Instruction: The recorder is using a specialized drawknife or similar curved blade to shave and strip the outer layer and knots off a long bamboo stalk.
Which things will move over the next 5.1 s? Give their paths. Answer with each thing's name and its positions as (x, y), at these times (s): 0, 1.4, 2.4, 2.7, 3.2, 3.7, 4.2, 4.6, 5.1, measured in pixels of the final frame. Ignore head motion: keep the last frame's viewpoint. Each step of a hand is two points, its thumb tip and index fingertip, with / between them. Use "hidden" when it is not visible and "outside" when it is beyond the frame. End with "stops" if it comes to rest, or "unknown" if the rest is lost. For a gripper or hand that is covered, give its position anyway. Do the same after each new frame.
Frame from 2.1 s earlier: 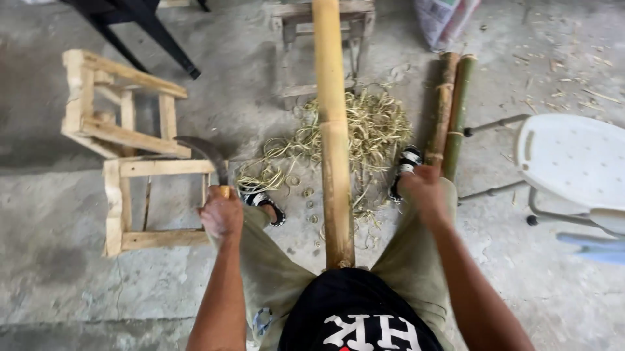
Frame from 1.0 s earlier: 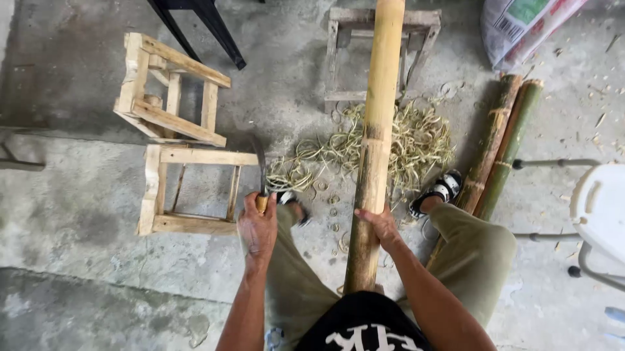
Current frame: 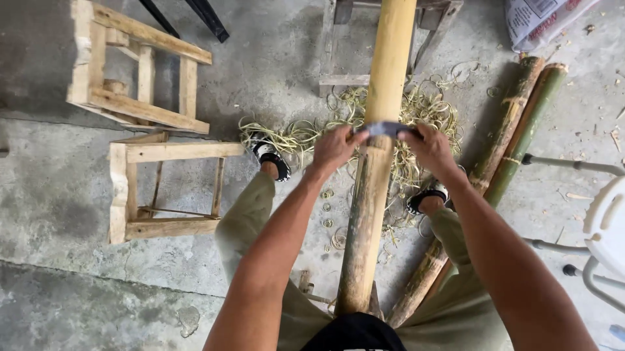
curved knife with wooden handle: (381, 129) (364, 228) (382, 126) (378, 161) (365, 266) (385, 125) (383, 145) (382, 216) (377, 216)
left hand: (366, 135)/(351, 143) (350, 235)/(334, 239) (372, 130)/(354, 136) (368, 168)/(349, 172) (358, 266)/(340, 268) (373, 132)/(357, 139) (373, 150)/(357, 154) (369, 223)/(353, 226) (365, 221)/(351, 220)
right hand: (402, 135)/(411, 136) (386, 237)/(398, 243) (395, 130)/(409, 135) (389, 168)/(407, 172) (384, 268)/(397, 275) (398, 133)/(408, 137) (397, 152)/(411, 157) (397, 222)/(406, 227) (393, 222)/(398, 221)

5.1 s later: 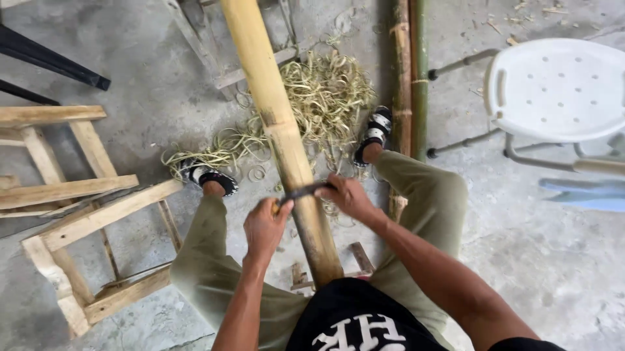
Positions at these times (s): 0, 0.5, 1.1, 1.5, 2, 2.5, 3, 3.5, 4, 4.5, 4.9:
curved knife with wooden handle: (303, 192) (271, 64) (297, 136) (326, 235) (282, 102) (279, 80) (297, 135) (328, 239) (289, 119) (316, 217) (294, 184)
left hand: (292, 203)/(280, 207) (264, 77)/(251, 86) (288, 147)/(272, 151) (318, 241)/(304, 247) (273, 113)/(262, 124) (270, 88)/(256, 94) (289, 147)/(274, 152) (320, 242)/(307, 247) (279, 136)/(267, 140) (311, 229)/(298, 230) (281, 197)/(274, 201)
right hand: (318, 192)/(327, 188) (285, 67)/(301, 63) (312, 138)/(329, 136) (345, 230)/(357, 226) (298, 103)/(307, 103) (290, 83)/(305, 80) (310, 139)/(327, 134) (346, 230)/(357, 229) (305, 123)/(319, 120) (337, 216)/(351, 216) (314, 183)/(325, 183)

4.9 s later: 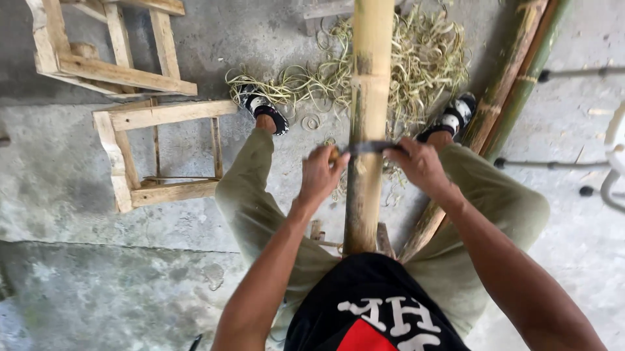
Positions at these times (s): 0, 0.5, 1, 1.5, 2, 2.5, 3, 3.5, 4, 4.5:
curved knife with wooden handle: (365, 147) (372, 18) (367, 115) (346, 188) (368, 9) (367, 103) (347, 216) (369, 38) (369, 94) (343, 221)
left hand: (349, 157)/(338, 159) (358, 32)/(343, 36) (354, 122)/(340, 123) (333, 194)/(320, 193) (354, 22)/(339, 30) (352, 109)/(339, 109) (333, 213)/(323, 209) (354, 42)/(341, 52) (355, 100)/(341, 104) (328, 214)/(318, 212)
right hand: (388, 153)/(397, 157) (390, 26)/(409, 32) (388, 120)/(403, 127) (369, 200)/(383, 205) (388, 19)/(410, 24) (383, 112)/(405, 118) (366, 224)/(384, 230) (387, 42)/(404, 47) (387, 101)/(405, 107) (361, 228)/(378, 232)

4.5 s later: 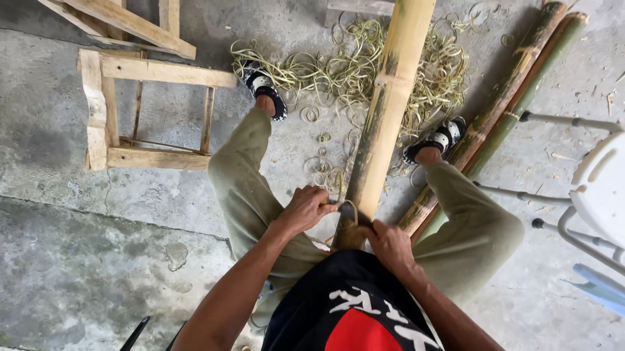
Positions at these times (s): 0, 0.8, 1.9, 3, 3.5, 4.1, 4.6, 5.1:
curved knife with wooden handle: (350, 212) (401, 50) (361, 159) (371, 187) (295, 118) (300, 133) (328, 71) (420, 15)
long partly shaved bamboo pole: (394, 83) (394, 83) (394, 83) (394, 83) (394, 83) (387, 103) (403, 91) (403, 91)
left hand: (336, 203)/(325, 199) (383, 54)/(370, 51) (344, 157)/(330, 163) (355, 186)/(344, 178) (292, 161)/(292, 170) (307, 152)/(291, 150) (312, 104)/(304, 117) (405, 22)/(382, 33)
right hand: (366, 221)/(382, 227) (418, 60)/(435, 69) (379, 171)/(390, 175) (388, 195)/(401, 204) (393, 165)/(400, 164) (358, 179)/(371, 164) (494, 96)/(495, 95) (436, 21)/(446, 30)

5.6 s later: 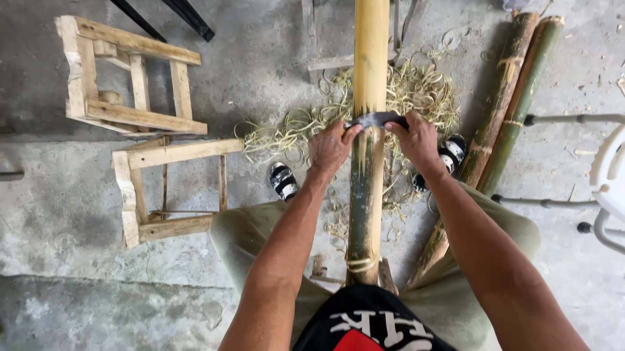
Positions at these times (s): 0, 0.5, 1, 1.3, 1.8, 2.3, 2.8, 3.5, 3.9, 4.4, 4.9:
curved knife with wooden handle: (372, 119) (366, 128) (368, 73) (371, 115) (363, 229) (373, 99) (374, 95) (377, 238) (361, 221) (245, 225) (237, 213)
left hand: (358, 127)/(343, 135) (355, 131)/(341, 139) (354, 81)/(340, 91) (357, 124)/(342, 134) (354, 234)/(335, 237) (362, 105)/(346, 113) (363, 99)/(348, 108) (369, 249)/(351, 249) (346, 245)/(333, 249) (263, 245)/(246, 245) (254, 239)/(245, 239)
right hand: (387, 124)/(403, 128) (385, 134)/(399, 135) (384, 74)/(402, 78) (389, 119)/(402, 122) (384, 241)/(391, 236) (389, 104)/(398, 108) (389, 97)/(402, 101) (393, 243)/(403, 244) (406, 226)/(415, 220) (373, 244)/(381, 230) (372, 241)/(376, 231)

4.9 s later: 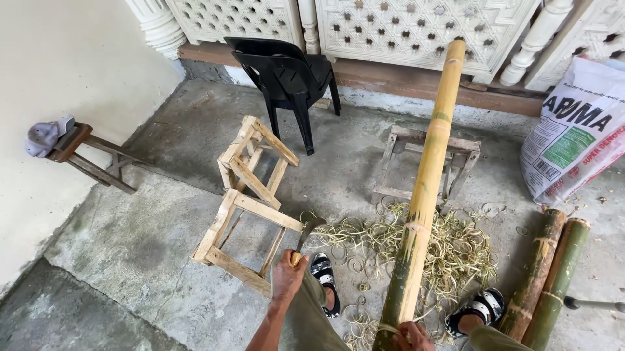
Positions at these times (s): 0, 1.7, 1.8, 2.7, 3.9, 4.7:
curved knife with wooden handle: (305, 232) (305, 230) (304, 232) (413, 224) (418, 216) (416, 242)
left hand: (306, 257)/(297, 258) (306, 255)/(297, 255) (306, 255)/(297, 256) (397, 225)/(379, 233) (411, 215)/(398, 214) (406, 239)/(392, 244)

